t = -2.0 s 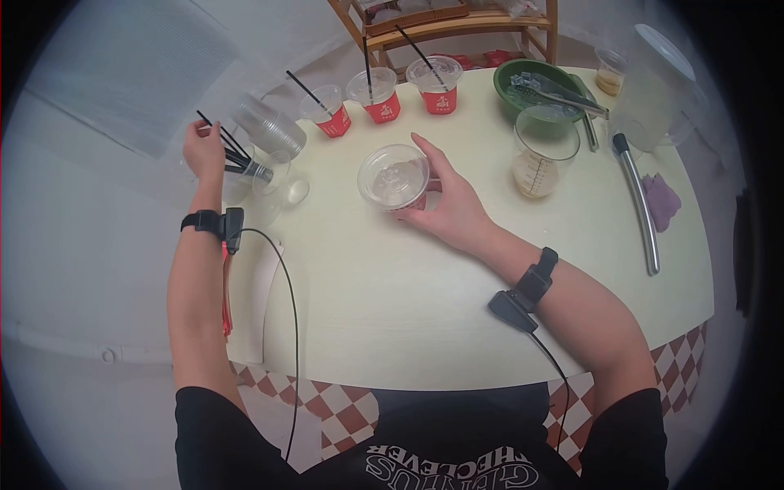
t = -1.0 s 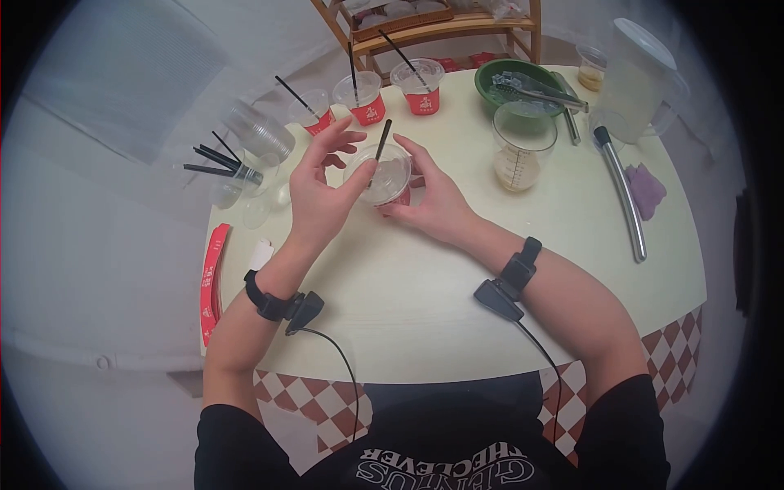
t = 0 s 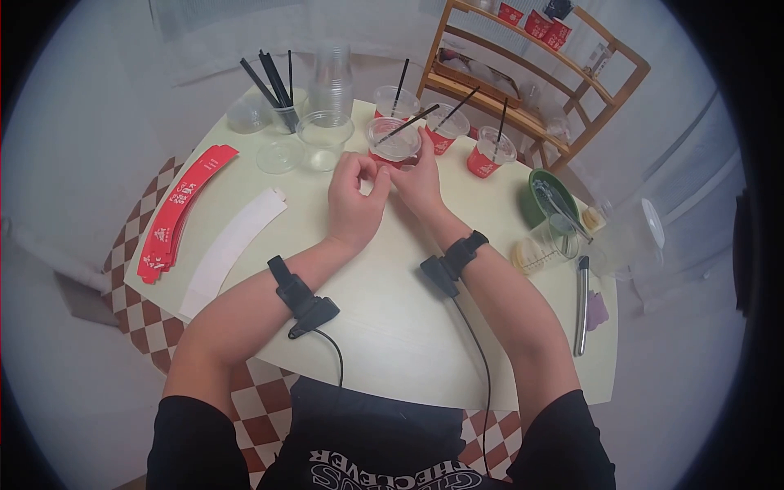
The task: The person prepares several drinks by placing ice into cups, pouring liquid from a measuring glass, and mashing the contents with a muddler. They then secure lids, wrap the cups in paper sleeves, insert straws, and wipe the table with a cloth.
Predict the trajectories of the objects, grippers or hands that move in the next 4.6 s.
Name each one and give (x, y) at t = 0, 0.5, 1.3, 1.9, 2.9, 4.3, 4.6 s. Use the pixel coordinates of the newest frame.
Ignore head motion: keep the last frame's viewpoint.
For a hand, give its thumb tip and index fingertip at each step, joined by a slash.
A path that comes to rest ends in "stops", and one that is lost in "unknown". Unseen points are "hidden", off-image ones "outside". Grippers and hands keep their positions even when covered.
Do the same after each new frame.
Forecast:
clear plastic cup: (325, 138) (325, 138) (307, 141) (429, 218) (472, 245) stops
left hand: (385, 172)/(372, 173) (342, 149)/(299, 112) (320, 125)/(313, 117) (401, 244)/(402, 180) (478, 272)/(475, 227) stops
right hand: (376, 167)/(421, 128) (396, 210)/(435, 167) (433, 229)/(446, 194) (421, 251)/(470, 182) (564, 213)/(573, 201) (583, 223)/(580, 202) (588, 226)/(580, 203)

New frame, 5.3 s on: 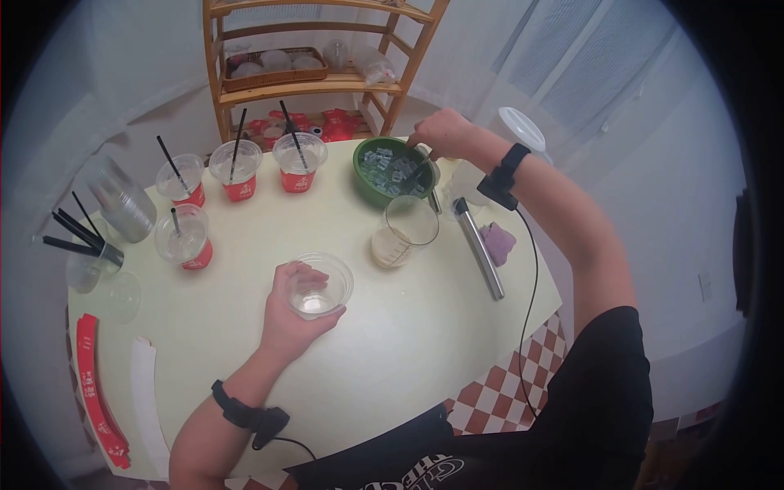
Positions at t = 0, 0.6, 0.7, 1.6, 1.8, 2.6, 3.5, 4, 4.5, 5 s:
metal ice tongs: (418, 164) (420, 160) (418, 156) (392, 166) (407, 165) (406, 173) stops
measuring glass: (403, 233) (403, 233) (403, 233) (403, 233) (403, 233) (403, 233) (357, 261) (345, 259) stops
right hand: (435, 159)/(409, 148) (436, 156)/(413, 147) (438, 155)/(414, 142) (410, 188)/(398, 155) (422, 176)/(419, 154) (413, 247)/(429, 184) (372, 279)/(329, 229) (367, 270)/(314, 233) (374, 262)/(316, 238) (374, 261)/(316, 241)

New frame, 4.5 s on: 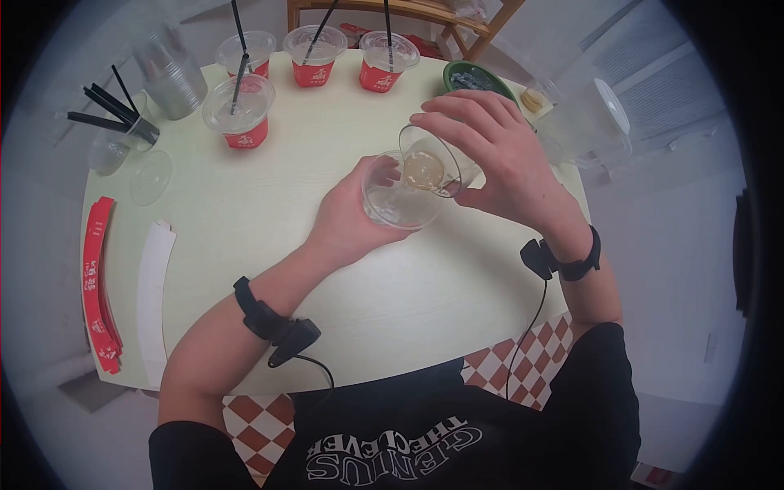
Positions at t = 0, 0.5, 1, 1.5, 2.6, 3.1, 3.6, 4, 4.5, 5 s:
clear plastic cup: (399, 192) (401, 192) (400, 192) (399, 193) (393, 193) (390, 189) (390, 189) (392, 185) (386, 190) (380, 196)
measuring glass: (439, 160) (440, 160) (442, 158) (450, 161) (503, 150) stops
steel muddler with black tip: (554, 202) (554, 202) (554, 202) (554, 202) (554, 202) (550, 204) (620, 219) (611, 190) (411, 136) (455, 137)
left hand: (415, 230)/(393, 164) (416, 230)/(393, 164) (416, 229)/(394, 165) (416, 229)/(393, 165) (407, 230)/(390, 164) (398, 222)/(380, 156) (397, 222)/(381, 156) (406, 223)/(379, 149) (411, 214)/(396, 168) (414, 217)/(383, 161)
right hand: (462, 174)/(417, 122) (463, 174)/(416, 125) (458, 173)/(415, 135) (452, 197)/(439, 122) (506, 159)/(534, 128) (545, 207)/(553, 198) (612, 220)/(603, 198) (560, 195)/(556, 163) (357, 138)/(391, 172) (389, 118)/(413, 163)

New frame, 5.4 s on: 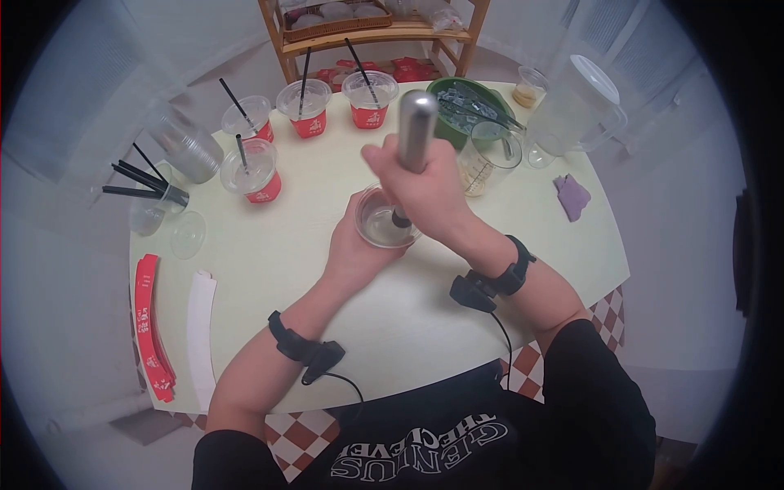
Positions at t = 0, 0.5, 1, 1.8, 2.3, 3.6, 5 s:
clear plastic cup: (387, 219) (388, 221) (391, 217) (391, 216) (390, 216) (389, 217) (409, 225)
steel muddler with black tip: (412, 153) (422, 173) (497, 222) (561, 196) (549, 189) (558, 199) (560, 206)
ice cubes: hidden hidden (386, 227) (391, 224) (390, 225) (388, 226) (407, 233)
left hand: (415, 239)/(382, 194) (414, 241)/(382, 192) (411, 245)/(385, 194) (404, 244)/(382, 191) (406, 244)/(382, 192) (402, 245)/(382, 192) (329, 214)/(336, 203)
right hand: (360, 164)/(387, 194) (370, 182)/(396, 212) (499, 208)/(466, 205) (560, 211)/(554, 196) (557, 202)/(541, 190) (532, 167)/(549, 134) (404, 262)/(421, 180)

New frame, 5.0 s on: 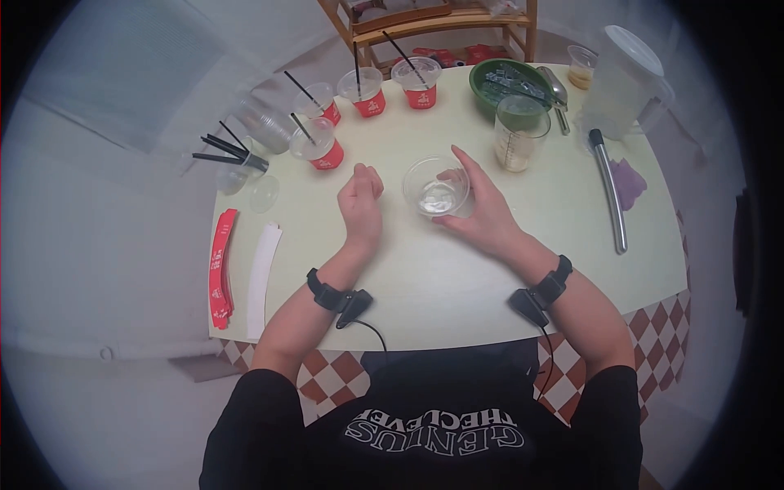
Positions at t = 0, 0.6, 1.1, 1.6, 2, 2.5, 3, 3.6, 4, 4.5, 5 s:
clear plastic cup: (436, 189) (438, 187) (439, 187) (440, 191) (440, 189) (433, 189) (411, 169) (380, 140) stops
clear plastic lid: (262, 194) (259, 191) (290, 204) (438, 184) (438, 183) (434, 182) (412, 160) (388, 138) stops
red and white paper sleeve: (260, 279) (260, 279) (260, 279) (260, 279) (260, 279) (260, 279) (258, 271) (290, 250) (383, 242) (368, 123) (386, 173)
left hand: (362, 173)/(377, 169) (276, 192)/(256, 185) (307, 205)/(283, 187) (450, 212)/(434, 166) (435, 198)/(417, 153) (397, 210)/(380, 176) (263, 270)/(242, 246) (288, 255)/(287, 234) (367, 221)/(389, 181) (275, 128)/(298, 141) (371, 143)/(359, 166)
right hand: (434, 224)/(452, 150) (438, 220)/(454, 151) (437, 222)/(454, 151) (456, 196)/(449, 156) (455, 189)/(448, 159) (448, 205)/(443, 164) (423, 179)/(424, 144) (398, 190)/(362, 173) (444, 177)/(437, 167) (504, 43)/(487, 55) (405, 162)/(412, 157)

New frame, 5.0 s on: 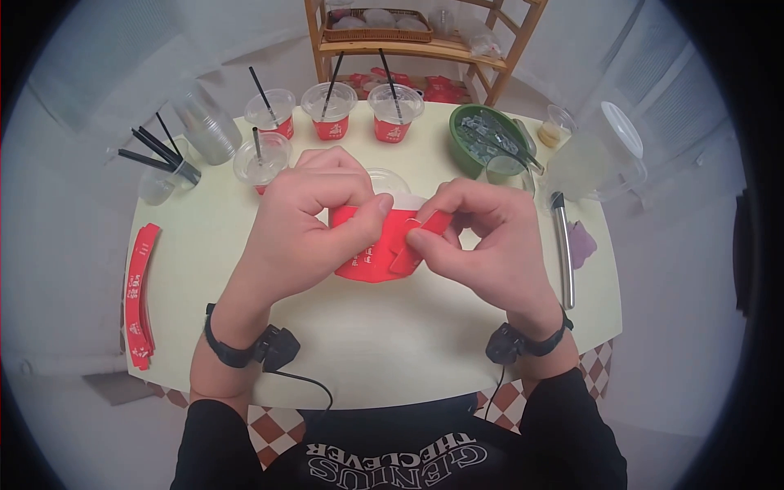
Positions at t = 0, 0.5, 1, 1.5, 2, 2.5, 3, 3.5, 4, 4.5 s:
clear plastic cup: (383, 191) (383, 191) (383, 191) (383, 191) (383, 191) (432, 182) (479, 196) (404, 225) (447, 202) (410, 193)
clear plastic lid: (383, 186) (383, 186) (383, 186) (383, 186) (383, 186) (430, 169) (481, 170) (415, 204) (473, 177) (441, 166)
red and white paper sleeve: (380, 243) (388, 236) (397, 249) (399, 221) (353, 155) (373, 188) (399, 220) (373, 230) (412, 222) (391, 209)
left hand: (370, 202)/(349, 228) (390, 205)/(376, 216) (390, 212)/(379, 223) (423, 247)/(419, 169) (374, 180)/(309, 74) (398, 225)/(367, 126) (423, 254)/(412, 181) (411, 263)/(410, 173) (416, 264)/(410, 138) (410, 246)/(399, 140)
right hand: (414, 238)/(420, 231) (402, 231)/(406, 226) (399, 247)/(407, 227) (415, 216)/(424, 205) (356, 234)/(373, 171) (404, 195)/(407, 141) (449, 206)/(454, 123) (408, 244)/(390, 180) (448, 205)/(445, 130) (417, 193)/(421, 127)

